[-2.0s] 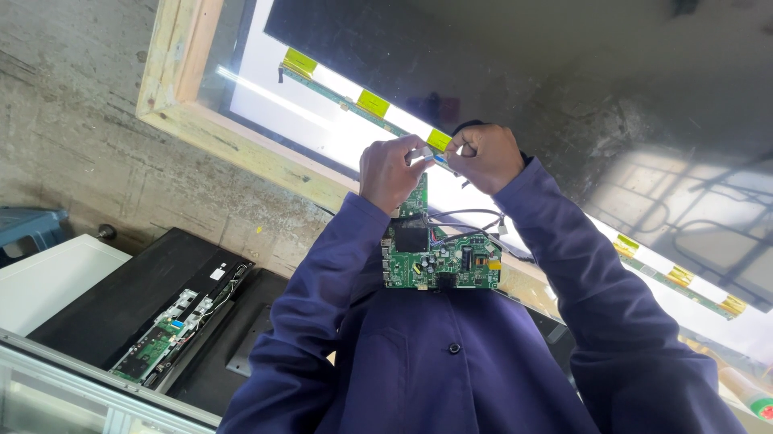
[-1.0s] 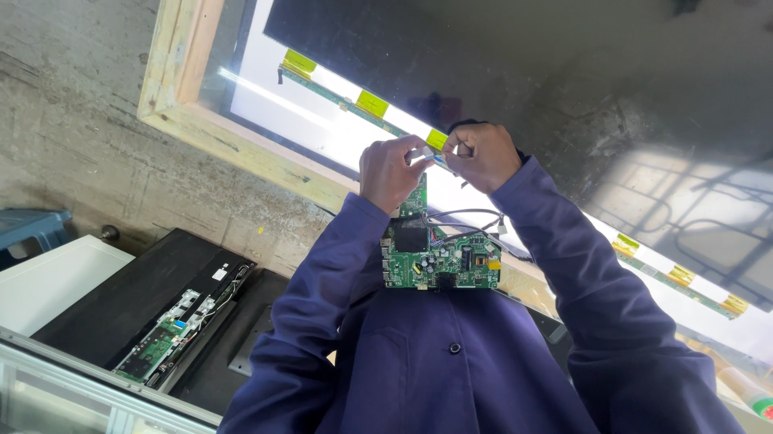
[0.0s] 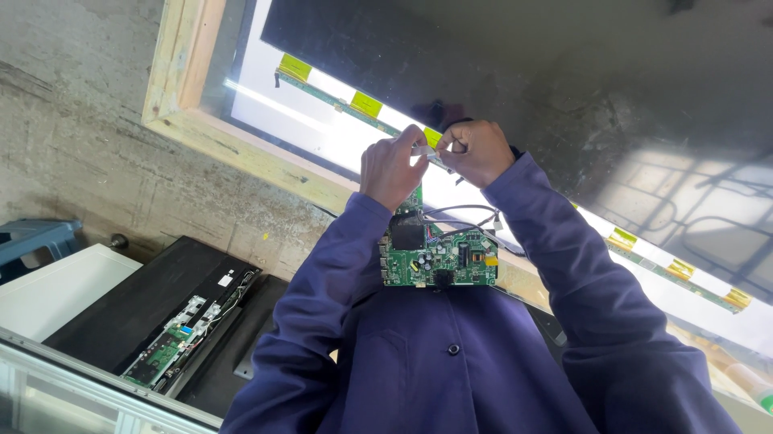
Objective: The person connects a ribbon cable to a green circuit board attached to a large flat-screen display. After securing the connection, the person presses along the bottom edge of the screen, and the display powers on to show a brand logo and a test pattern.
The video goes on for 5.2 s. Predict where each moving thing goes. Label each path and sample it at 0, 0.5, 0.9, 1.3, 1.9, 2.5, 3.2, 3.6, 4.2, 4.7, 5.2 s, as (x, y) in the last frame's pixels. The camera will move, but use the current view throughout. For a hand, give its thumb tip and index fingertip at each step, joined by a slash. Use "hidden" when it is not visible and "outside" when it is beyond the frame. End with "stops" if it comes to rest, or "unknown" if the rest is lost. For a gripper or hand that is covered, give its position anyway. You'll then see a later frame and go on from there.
white flat ribbon cable with blue ends: (431, 153) (448, 162) (456, 163) stops
white flat ribbon cable with blue ends: hidden hidden (459, 191) (461, 199) (454, 200) stops
left hand: (424, 158)/(421, 148) (421, 158)/(422, 148) (454, 178)/(457, 180) (454, 182)/(462, 185) (455, 183)/(461, 186) (452, 183)/(461, 185) (444, 187)/(459, 184) (444, 187)/(455, 187) (444, 187)/(449, 188) stops
right hand: (445, 153)/(438, 149) (484, 175)/(479, 170) (487, 174)/(482, 168) (487, 174)/(481, 167) (487, 173)/(484, 169) stops

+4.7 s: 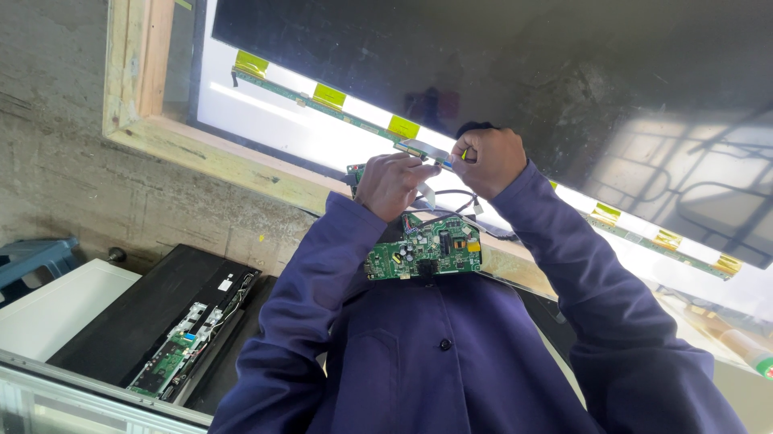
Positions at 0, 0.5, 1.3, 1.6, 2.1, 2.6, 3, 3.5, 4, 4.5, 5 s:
left hand: (418, 174)/(421, 179) (420, 172)/(422, 178) (421, 175)/(426, 176) (419, 176)/(428, 176) (433, 169)/(431, 170) (432, 163)/(435, 161) (430, 175)/(434, 176) (427, 180)/(439, 170) (418, 174)/(433, 174) (414, 180)/(446, 158) (399, 195)/(409, 177)
right hand: (459, 157)/(457, 158) (460, 157)/(458, 158) (458, 159)/(456, 158) (460, 159)/(456, 158) (458, 160)/(455, 159) (459, 160)/(453, 158) (458, 159)/(454, 159) (459, 160)/(453, 158) (469, 182)/(460, 180) (452, 200)/(449, 190) (458, 202)/(455, 197)

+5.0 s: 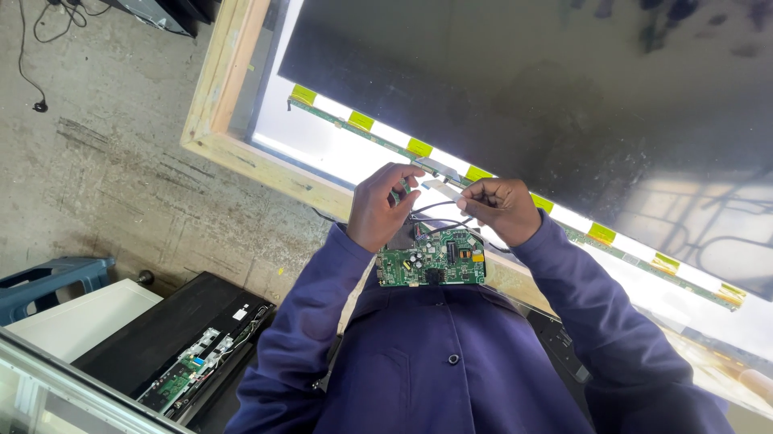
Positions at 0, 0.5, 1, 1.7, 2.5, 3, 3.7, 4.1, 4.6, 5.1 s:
white flat ribbon cable with blue ends: (443, 189) (455, 187) (443, 169) (439, 167) (439, 166) (439, 165) (436, 164) (432, 164) stops
left hand: (412, 191)/(421, 174) (435, 205)/(436, 202) (420, 176)/(424, 171) (420, 170)/(419, 165) (420, 169)/(424, 161) (421, 170)/(426, 161) (418, 170)/(425, 161) (419, 171)/(425, 163) stops
right hand: (463, 204)/(461, 200) (469, 199)/(456, 193) (458, 172)/(452, 163) (451, 163)/(445, 159) (450, 160)/(445, 159) (452, 163)/(444, 157) (448, 164)/(440, 157) (440, 162)/(436, 158) stops

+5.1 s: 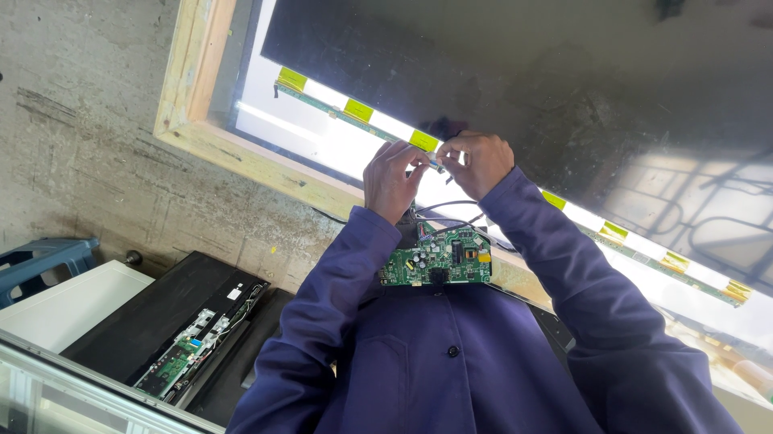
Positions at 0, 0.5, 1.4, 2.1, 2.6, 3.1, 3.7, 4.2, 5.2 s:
white flat ribbon cable with blue ends: (435, 160) (434, 158) (454, 168) (472, 177) stops
left hand: (424, 167)/(426, 165) (425, 163)/(423, 161) (426, 164)/(423, 159) (463, 185)/(465, 185) stops
right hand: (446, 156)/(442, 154) (447, 156)/(441, 150) (487, 183)/(485, 177) stops

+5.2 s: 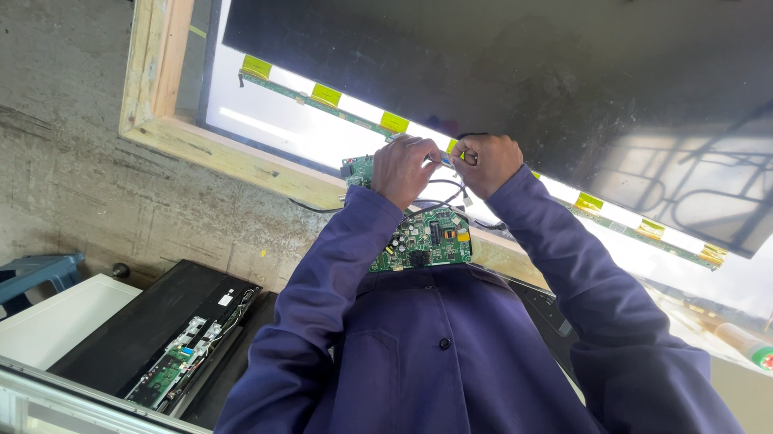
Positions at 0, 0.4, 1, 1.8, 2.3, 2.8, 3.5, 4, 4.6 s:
white flat ribbon cable with blue ends: (443, 158) (443, 158) (443, 158) (444, 157) (443, 157) (445, 159) (430, 148) stops
left hand: (431, 164)/(433, 159) (431, 163)/(433, 159) (431, 163)/(433, 158) (436, 161)/(432, 159) (441, 157)/(433, 160) (438, 156)/(431, 162) (410, 179)/(434, 161) (401, 177)/(430, 161) (378, 167)/(403, 148)
right hand: (459, 160)/(455, 154) (462, 160)/(457, 158) (458, 155)/(453, 153) (459, 153)/(452, 151) (457, 154)/(452, 152) (463, 171)/(456, 172) (471, 175)/(466, 177) (471, 182)/(458, 174) (469, 181)/(454, 171)

